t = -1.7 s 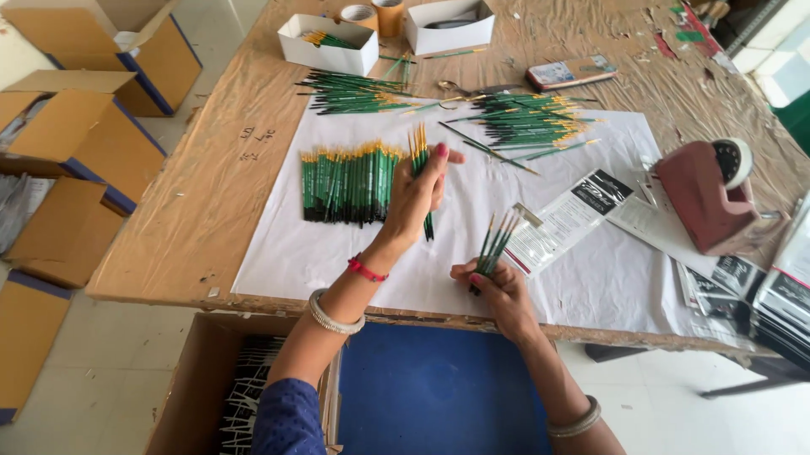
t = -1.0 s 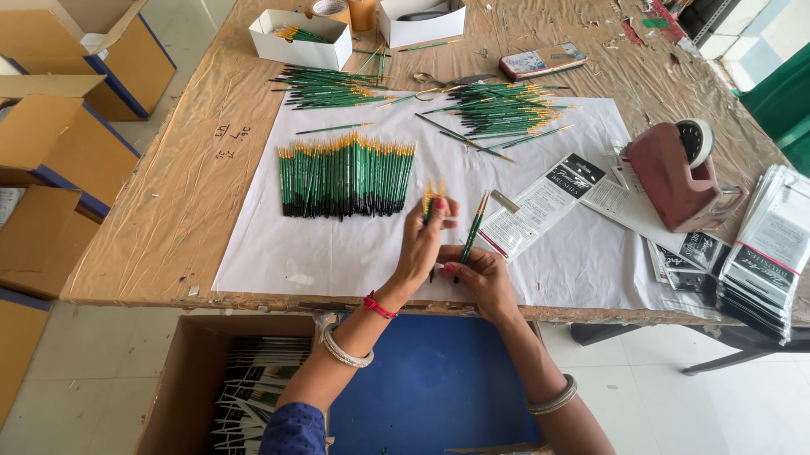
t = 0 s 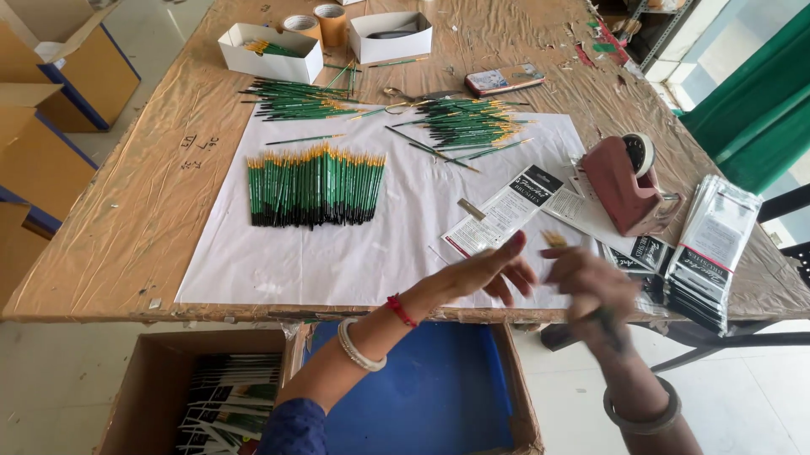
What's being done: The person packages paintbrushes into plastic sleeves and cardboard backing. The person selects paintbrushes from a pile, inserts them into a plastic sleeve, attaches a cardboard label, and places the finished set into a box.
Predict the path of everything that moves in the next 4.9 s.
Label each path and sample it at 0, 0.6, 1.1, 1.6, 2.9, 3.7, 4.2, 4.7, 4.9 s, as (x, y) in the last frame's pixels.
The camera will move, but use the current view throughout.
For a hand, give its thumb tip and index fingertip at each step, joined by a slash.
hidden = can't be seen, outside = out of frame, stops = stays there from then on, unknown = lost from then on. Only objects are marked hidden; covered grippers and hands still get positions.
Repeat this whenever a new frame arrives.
small bunch of green paintbrushes: (589, 293) (515, 248) (496, 316) (519, 322) hidden hidden hidden hidden hidden
clear plastic sleeve with printed card: (504, 212) (487, 254) (430, 332) (422, 348) (444, 360) (432, 332) (433, 350) (442, 348) (445, 359)
left hand: (506, 261)/(513, 259) (492, 272)/(490, 249) (443, 339)/(450, 304) (426, 362)/(445, 327) (423, 347)/(403, 280) (433, 329)/(436, 318) (427, 348)/(435, 318) (423, 329)/(420, 323) (419, 340)/(420, 332)
right hand: (560, 309)/(565, 299) (503, 261)/(505, 228) (461, 330)/(475, 337) (501, 303)/(476, 309) (437, 388)/(440, 376) (438, 332)/(432, 308) (602, 310)/(598, 300) (485, 329)/(481, 324) (485, 338)/(483, 334)

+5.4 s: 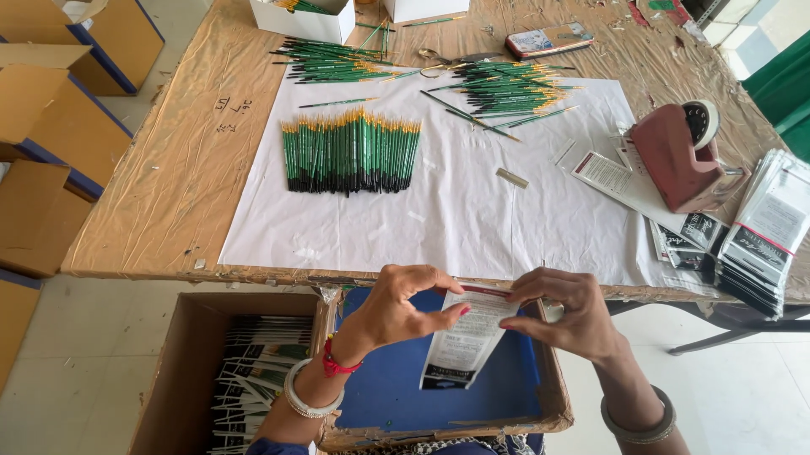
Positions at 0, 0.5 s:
clear plastic sleeve with printed card: (466, 335) (404, 318)
left hand: (452, 308)/(459, 301) (363, 349)/(356, 293)
right hand: (508, 325)/(512, 303) (404, 335)/(396, 323)

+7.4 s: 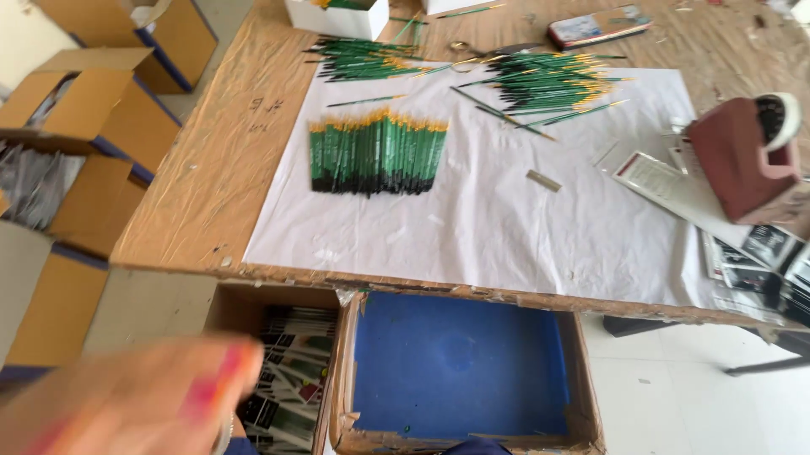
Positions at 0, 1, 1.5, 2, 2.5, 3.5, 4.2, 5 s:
small flat metal blade: (544, 181) (578, 135) (653, 159) (645, 166) (637, 172) stops
pair of green paintbrushes: (509, 118) (509, 118) (509, 118) (509, 118) (509, 118) (449, 105) (480, 97) (477, 93)
left hand: (303, 322)/(300, 285) (421, 228)/(426, 224) (427, 228)/(430, 224) (428, 232)/(434, 228) (369, 192)/(375, 185) (307, 139)/(294, 139) stops
right hand: (670, 316)/(662, 298) (583, 153)/(594, 145) (667, 166)/(675, 160) (616, 148)/(623, 145) (424, 128)/(450, 149) (464, 112)/(467, 110) (473, 122)/(467, 118) (469, 133)/(464, 128)

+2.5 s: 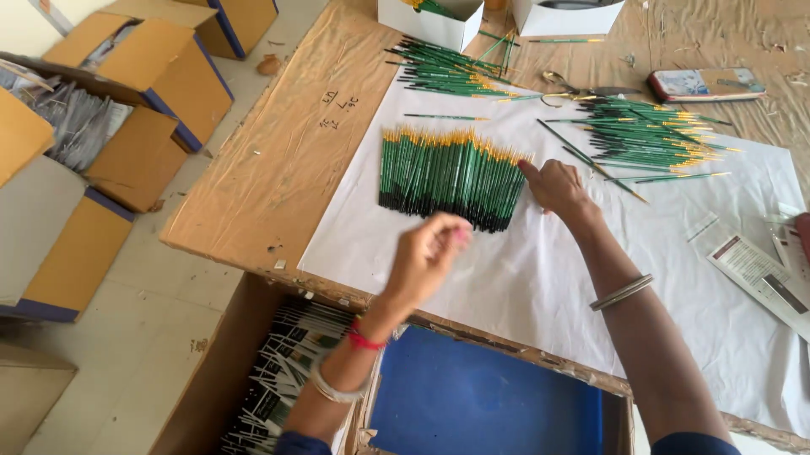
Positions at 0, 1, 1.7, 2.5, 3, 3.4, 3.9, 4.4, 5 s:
pair of green paintbrushes: (595, 164) (549, 146) (603, 152) (597, 146) (616, 148) hidden hidden hidden hidden
left hand: (458, 230)/(465, 223) (392, 148)/(378, 143) (395, 149)/(382, 147) (396, 149)/(383, 145) (396, 150)/(383, 145) (395, 149)/(382, 146) (393, 146)/(381, 147) (397, 147)/(381, 138) (433, 155)/(401, 136)
right hand: (521, 166)/(541, 194) (561, 156)/(564, 154) (580, 175)/(575, 169) (569, 183)/(564, 177) (634, 159)/(619, 158) (678, 163)/(663, 146) (636, 186)/(648, 185) (567, 170)/(578, 177) (447, 154)/(488, 165)

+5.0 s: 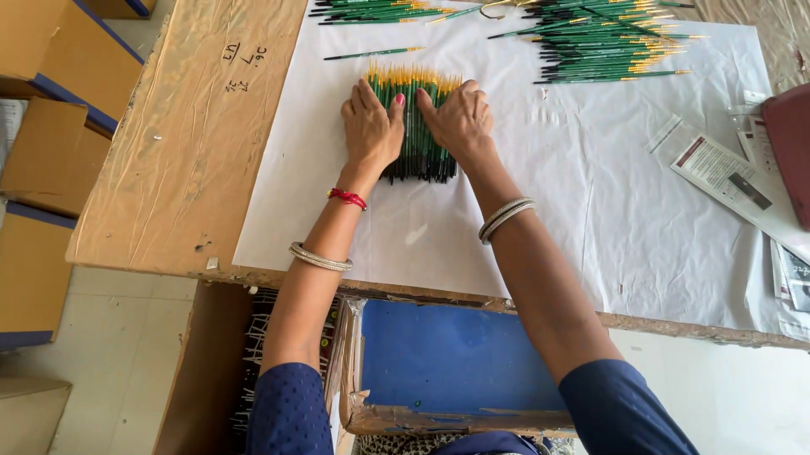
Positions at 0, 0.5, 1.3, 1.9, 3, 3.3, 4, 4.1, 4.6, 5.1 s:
row of green paintbrushes: (413, 126) (432, 126) (410, 125) stops
thick bundle of green paintbrushes: hidden (493, 130) (569, 161) (551, 158) stops
left hand: (401, 97)/(359, 79) (377, 79)/(366, 79) (469, 95)/(502, 76) (565, 190)/(565, 175) (562, 195)/(562, 182) (557, 190)/(559, 180) (554, 193)/(557, 181) (554, 193)/(556, 182) (557, 195)/(561, 182) (561, 192)/(562, 181)
right hand: (416, 94)/(467, 99) (476, 98)/(497, 107) (525, 193)/(513, 192) (520, 198)/(516, 190) (520, 199)/(516, 185) (523, 193)/(517, 180) (519, 199)/(515, 184) (518, 199)/(515, 184) (520, 201)/(516, 188) (518, 199)/(516, 192)

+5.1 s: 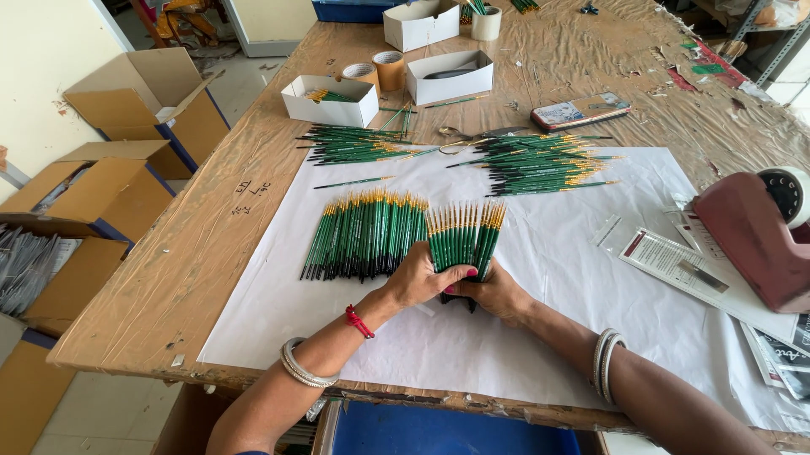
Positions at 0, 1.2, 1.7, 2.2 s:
thick bundle of green paintbrushes: (463, 246) (460, 249) (459, 259) (448, 280)
single green paintbrush: hidden (469, 232) (440, 190) (481, 228)
left hand: (473, 273)/(474, 263) (468, 258)/(472, 249) (397, 207)/(430, 182) (469, 234)/(466, 216)
right hand: (446, 287)/(445, 281) (445, 289)/(446, 271) (445, 294)/(436, 281) (434, 308)/(425, 304)

